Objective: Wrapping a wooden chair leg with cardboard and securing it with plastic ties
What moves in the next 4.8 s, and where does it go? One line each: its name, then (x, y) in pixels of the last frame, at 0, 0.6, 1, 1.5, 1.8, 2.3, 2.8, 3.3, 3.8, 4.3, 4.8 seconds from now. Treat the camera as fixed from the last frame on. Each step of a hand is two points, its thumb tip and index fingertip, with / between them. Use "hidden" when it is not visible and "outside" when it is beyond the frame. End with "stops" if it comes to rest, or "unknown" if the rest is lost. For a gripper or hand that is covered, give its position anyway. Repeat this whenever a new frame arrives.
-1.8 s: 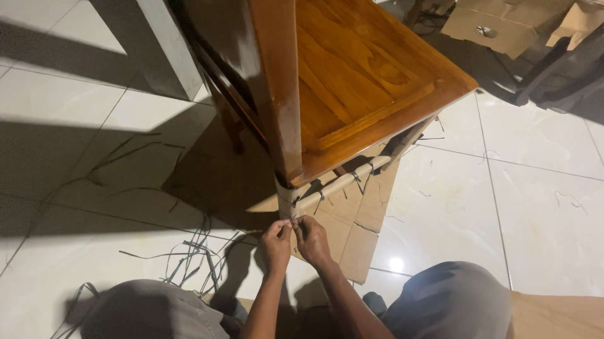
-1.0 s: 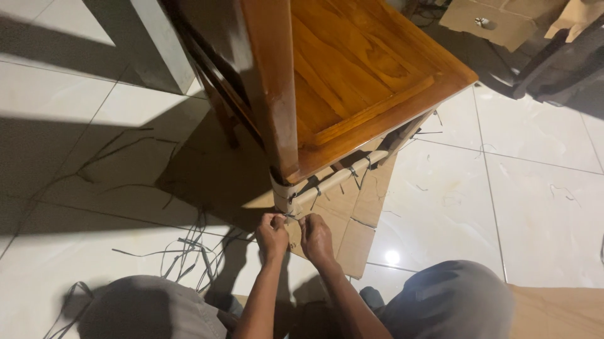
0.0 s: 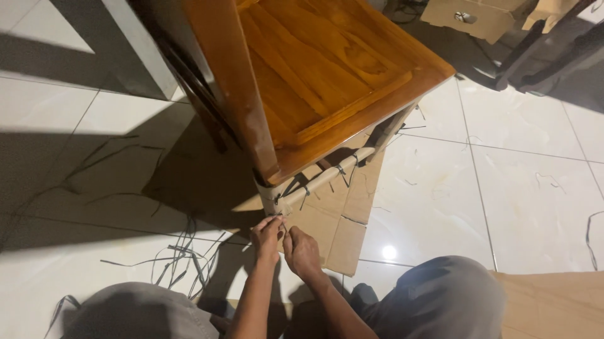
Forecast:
short black plastic tie: hidden hidden hidden hidden hidden hidden hidden hidden (176, 293) (220, 267) (242, 227)
left hand: (281, 217)/(280, 216) (277, 223)/(279, 220) (274, 234)/(268, 223) (275, 229)/(269, 222) (278, 233)/(281, 236) (259, 244)/(259, 232) (224, 281)/(219, 273) (210, 293)/(195, 293) (190, 290)/(170, 288) (228, 277)/(221, 274) (233, 281)/(232, 276)
right hand: (286, 233)/(290, 243) (282, 258)/(287, 260) (292, 259)/(290, 260) (285, 234)/(295, 214) (290, 232)/(291, 211) (285, 232)/(289, 215) (282, 247)/(279, 244) (253, 274)/(255, 265) (246, 282)/(245, 279) (228, 269)/(228, 273) (249, 234)/(247, 240)

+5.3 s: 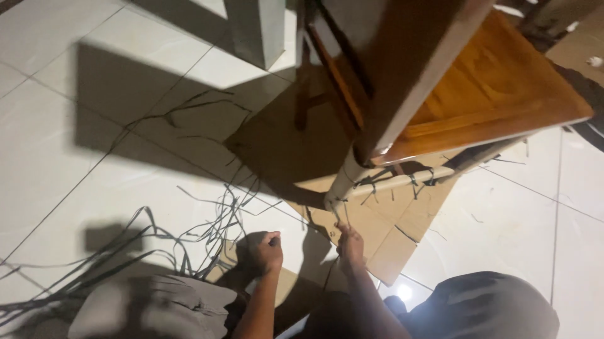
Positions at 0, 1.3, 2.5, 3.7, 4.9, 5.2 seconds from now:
bent black plastic tie: hidden hidden hidden (218, 244) (270, 231) (270, 224)
left hand: (277, 235)/(280, 233) (212, 259)/(212, 253) (252, 257)/(253, 253) (214, 252)/(204, 245) (263, 228)/(262, 228) (222, 215)/(221, 214)
right hand: (343, 225)/(336, 226) (282, 254)/(287, 254) (284, 258)/(285, 258) (282, 258)/(283, 257) (261, 234)/(262, 230) (300, 236)/(297, 238)

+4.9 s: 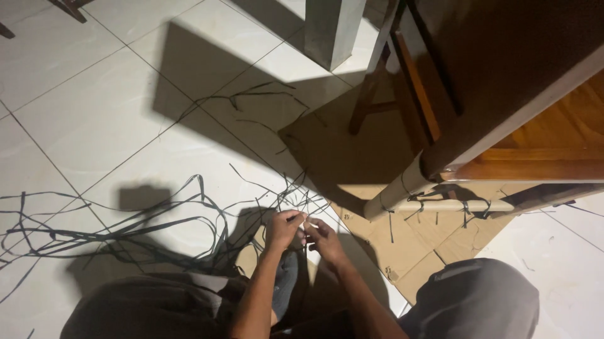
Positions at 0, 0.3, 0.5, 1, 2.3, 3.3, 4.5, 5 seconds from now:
long black plastic tie: hidden (280, 195) (271, 193) (316, 205) (401, 250) (371, 219) (374, 220) (367, 230)
left hand: (308, 217)/(306, 217) (273, 197)/(271, 196) (266, 189)/(268, 190) (317, 207)/(318, 205) (401, 256)/(403, 256) (352, 212)/(345, 207) (356, 219)/(358, 219) (360, 238)/(362, 240)
right hand: (304, 223)/(305, 220) (337, 236)/(333, 237) (334, 243)/(329, 247) (332, 213)/(328, 209) (410, 262)/(403, 258) (423, 243)/(419, 243) (383, 234)/(376, 236) (369, 250)/(369, 247)

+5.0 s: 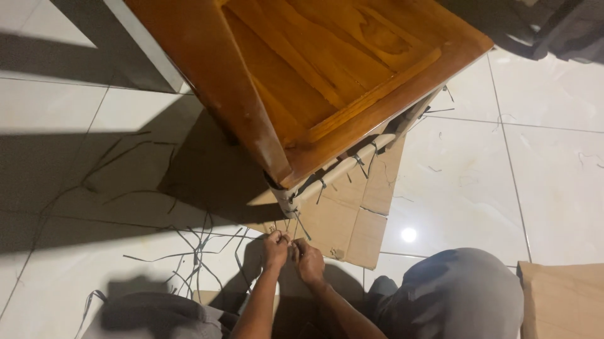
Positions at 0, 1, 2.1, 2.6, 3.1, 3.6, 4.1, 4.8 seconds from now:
left hand: (287, 236)/(290, 237) (292, 240)/(296, 238) (290, 232)/(291, 236) (276, 222)/(269, 220) (285, 216)/(292, 216) (292, 236)/(295, 233) (241, 241)/(243, 244) (295, 224)/(296, 221)
right hand: (295, 247)/(294, 244) (300, 238)/(299, 233) (294, 239)/(297, 240) (293, 231)/(297, 231) (297, 227)/(300, 232) (295, 231)/(301, 233) (300, 235)/(302, 233) (300, 226)/(302, 234)

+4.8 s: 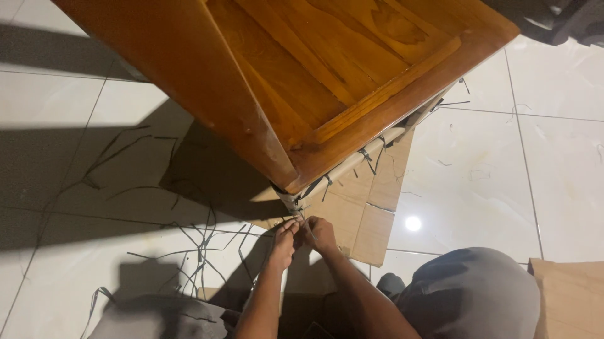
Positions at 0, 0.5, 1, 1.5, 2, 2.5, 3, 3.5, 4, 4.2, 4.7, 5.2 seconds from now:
left hand: (297, 219)/(298, 216) (304, 214)/(298, 216) (290, 220)/(294, 222) (272, 217)/(276, 219) (257, 220)/(260, 221) (285, 225)/(281, 228) (289, 219)/(287, 222) (295, 225)/(294, 224) (297, 229)/(298, 229) (296, 233)/(300, 231) (288, 231)/(291, 237) (282, 229)/(288, 230)
right hand: (302, 222)/(304, 229) (299, 226)/(303, 231) (303, 225)/(306, 231) (307, 234)/(307, 227) (317, 226)/(319, 220) (309, 228)/(310, 223) (306, 236)/(309, 226) (315, 245)/(312, 234) (311, 241)/(308, 230) (300, 221)/(299, 224) (295, 221)/(296, 225) (300, 227)/(294, 224)

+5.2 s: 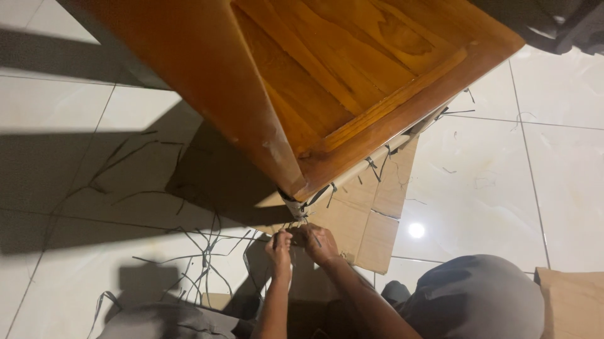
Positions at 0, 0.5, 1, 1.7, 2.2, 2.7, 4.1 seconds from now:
left hand: (284, 234)/(290, 236) (290, 228)/(293, 231) (297, 220)/(291, 223) (299, 228)/(297, 224) (299, 229)/(297, 226) (289, 226)/(291, 223) (263, 188)/(269, 193)
right hand: (302, 233)/(296, 229) (301, 231)/(300, 232) (301, 229)/(302, 235) (305, 230)/(302, 232) (304, 233)/(303, 233) (302, 239)/(305, 233) (342, 214)/(340, 221)

